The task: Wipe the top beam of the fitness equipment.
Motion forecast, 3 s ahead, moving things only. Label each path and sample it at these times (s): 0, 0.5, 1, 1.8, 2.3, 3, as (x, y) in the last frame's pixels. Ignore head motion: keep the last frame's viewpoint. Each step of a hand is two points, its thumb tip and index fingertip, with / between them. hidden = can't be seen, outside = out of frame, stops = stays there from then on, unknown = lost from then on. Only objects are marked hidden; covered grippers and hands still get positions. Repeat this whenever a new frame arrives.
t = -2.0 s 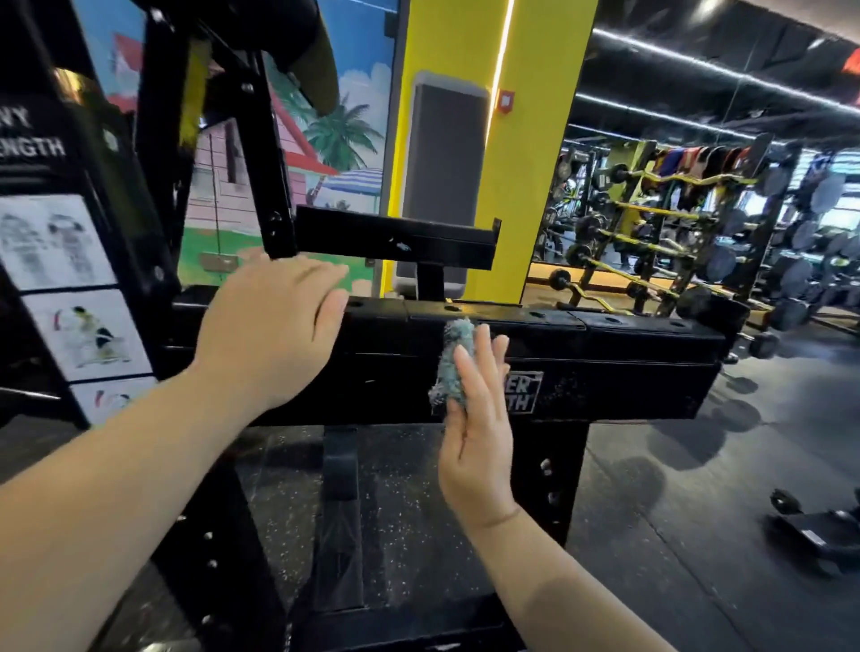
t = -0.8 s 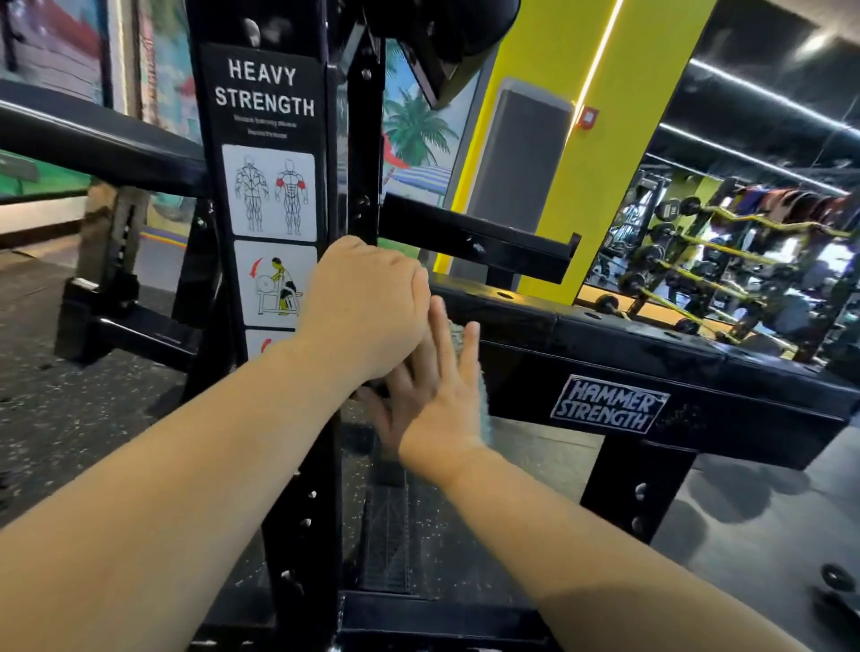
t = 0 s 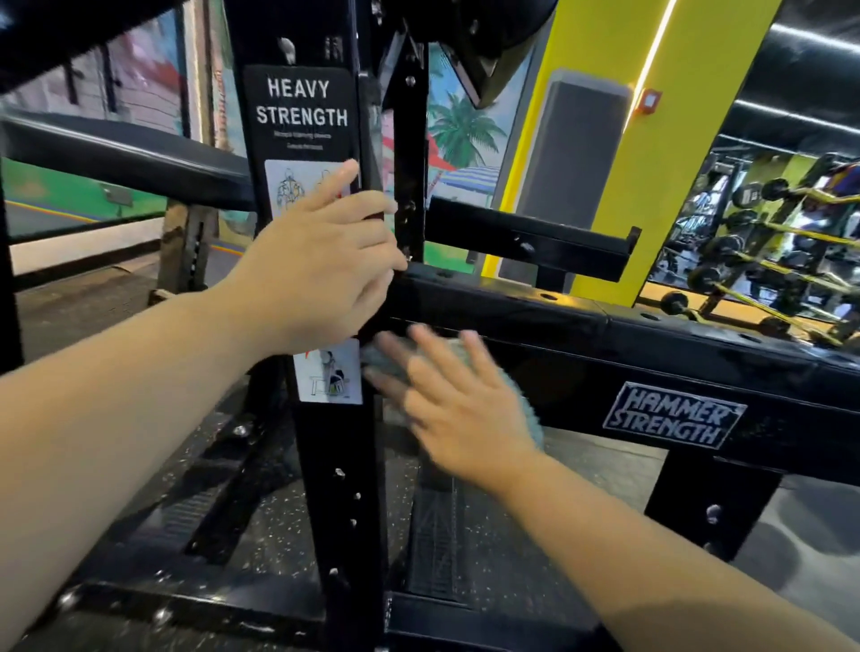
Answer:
teal fluffy cleaning cloth: (490, 383) (557, 436) (750, 457) (762, 453) (720, 479) (705, 563)
left hand: (388, 263)/(386, 266) (515, 344)/(520, 310) (688, 449)/(704, 398) (685, 446)/(709, 395) (670, 503)/(680, 485) (651, 487)/(685, 477)
right hand: (416, 398)/(385, 353) (466, 409)/(450, 363) (715, 454)/(778, 433) (725, 452)/(796, 444) (701, 489)/(768, 469) (677, 558)/(749, 560)

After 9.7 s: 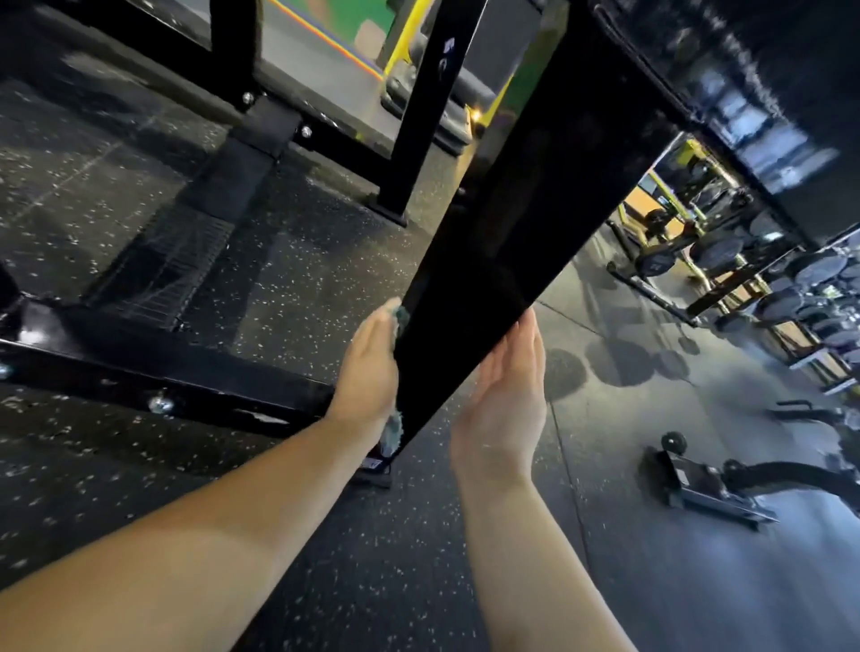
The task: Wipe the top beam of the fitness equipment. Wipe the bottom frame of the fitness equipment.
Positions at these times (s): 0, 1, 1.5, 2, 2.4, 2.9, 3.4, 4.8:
teal fluffy cleaning cloth: (395, 376) (343, 390) (318, 364) (332, 367) (326, 377) (85, 301) (50, 282) (299, 409)
left hand: (389, 313)/(410, 306) (347, 377)/(367, 356) (176, 315)/(211, 300) (167, 324)/(193, 322) (92, 317)/(139, 299) outside outside (99, 413)/(152, 356)
right hand: (515, 319)/(512, 287) (350, 391)/(347, 365) (301, 377)/(320, 355) (290, 379)/(333, 364) (301, 392)/(331, 361) (72, 346)/(89, 300) (10, 326)/(36, 284) (310, 441)/(271, 349)

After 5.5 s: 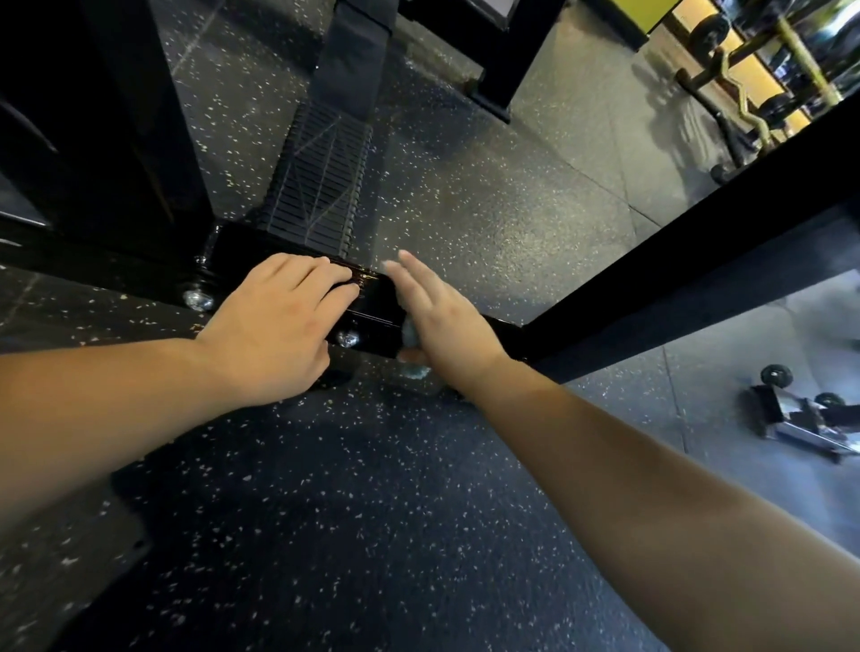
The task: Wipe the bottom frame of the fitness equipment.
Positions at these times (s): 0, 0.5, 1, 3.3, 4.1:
teal fluffy cleaning cloth: (413, 344) (403, 348) (396, 349) (395, 358) (317, 298)
left hand: (327, 337)/(340, 288) (317, 350)/(340, 288) (317, 362)/(336, 294) (279, 300)/(313, 262) (163, 336)/(205, 298)
right hand: (411, 352)/(397, 263) (393, 338)/(386, 251) (384, 344)/(391, 252) (396, 351)/(423, 326) (327, 345)/(300, 309)

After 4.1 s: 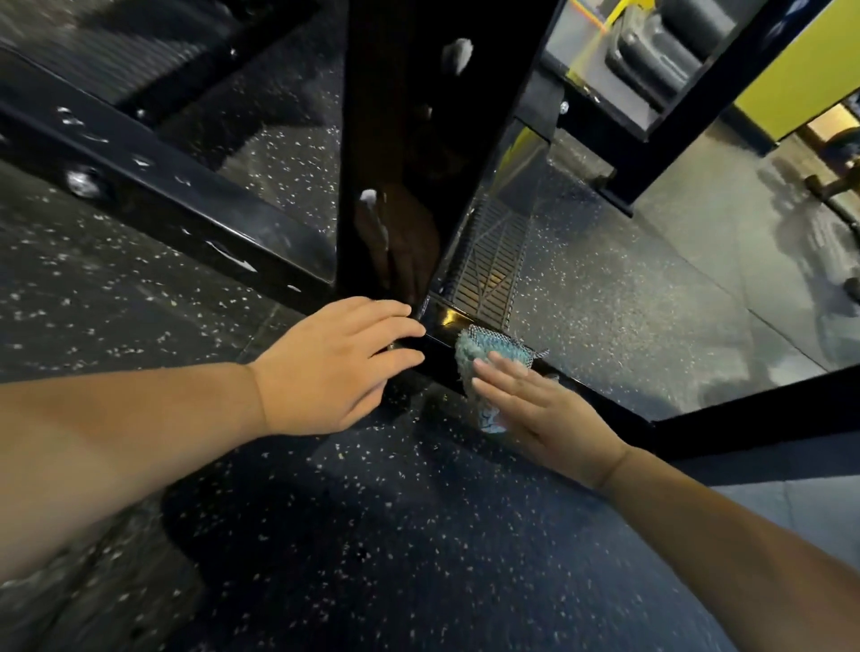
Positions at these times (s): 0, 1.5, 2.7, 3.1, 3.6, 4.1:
teal fluffy cleaning cloth: (486, 366) (433, 337) (470, 364) (439, 221) outside (449, 130)
left hand: (384, 378)/(409, 352) (370, 383)/(409, 346) (305, 265)/(324, 270) (307, 103)/(360, 97) outside outside
right hand: (489, 407)/(469, 371) (410, 355)/(439, 293) (461, 343)/(491, 314) (527, 160)/(452, 167) (451, 98)/outside (496, 89)/outside

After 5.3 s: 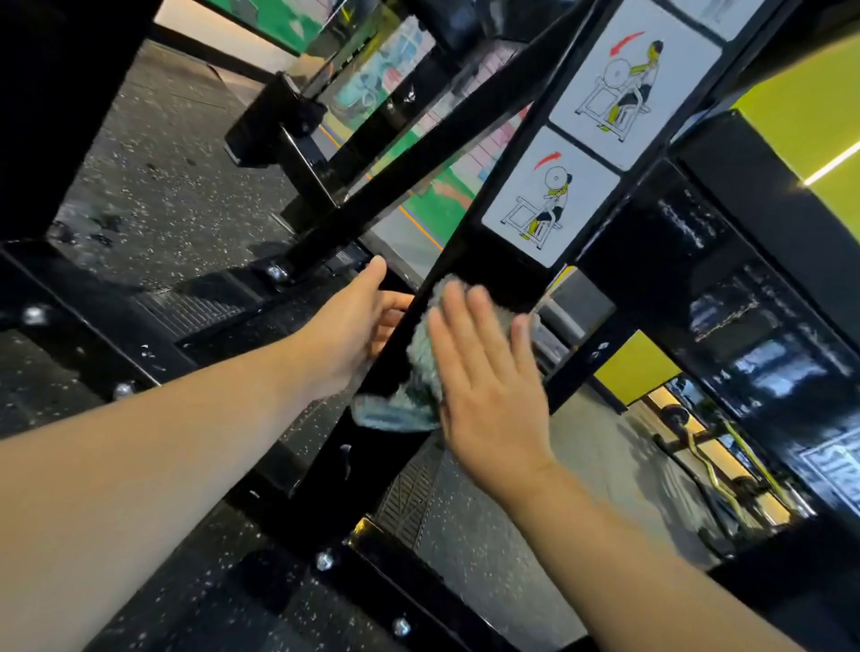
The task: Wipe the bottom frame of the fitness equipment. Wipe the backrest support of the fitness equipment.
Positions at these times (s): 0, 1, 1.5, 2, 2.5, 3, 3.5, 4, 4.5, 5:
teal fluffy cleaning cloth: (423, 370) (409, 370) (576, 274) (429, 350) (370, 418) (364, 392) (392, 373) (358, 415) (364, 435) (359, 450)
left hand: (387, 258)/(436, 313) (367, 355)/(384, 358) (328, 311)/(372, 327) (354, 309)/(402, 325) (319, 352)/(369, 382) (303, 355)/(357, 389) (301, 359)/(353, 399) (311, 356)/(361, 399) (317, 337)/(372, 377) (346, 289)/(399, 326)
right hand: (454, 373)/(440, 298) (445, 367)/(429, 304) (570, 256)/(611, 214) (414, 384)/(379, 332) (362, 447)/(335, 393) (354, 425)/(336, 368) (400, 398)/(383, 340) (363, 434)/(349, 371) (390, 431)/(351, 385) (376, 440)/(353, 390)

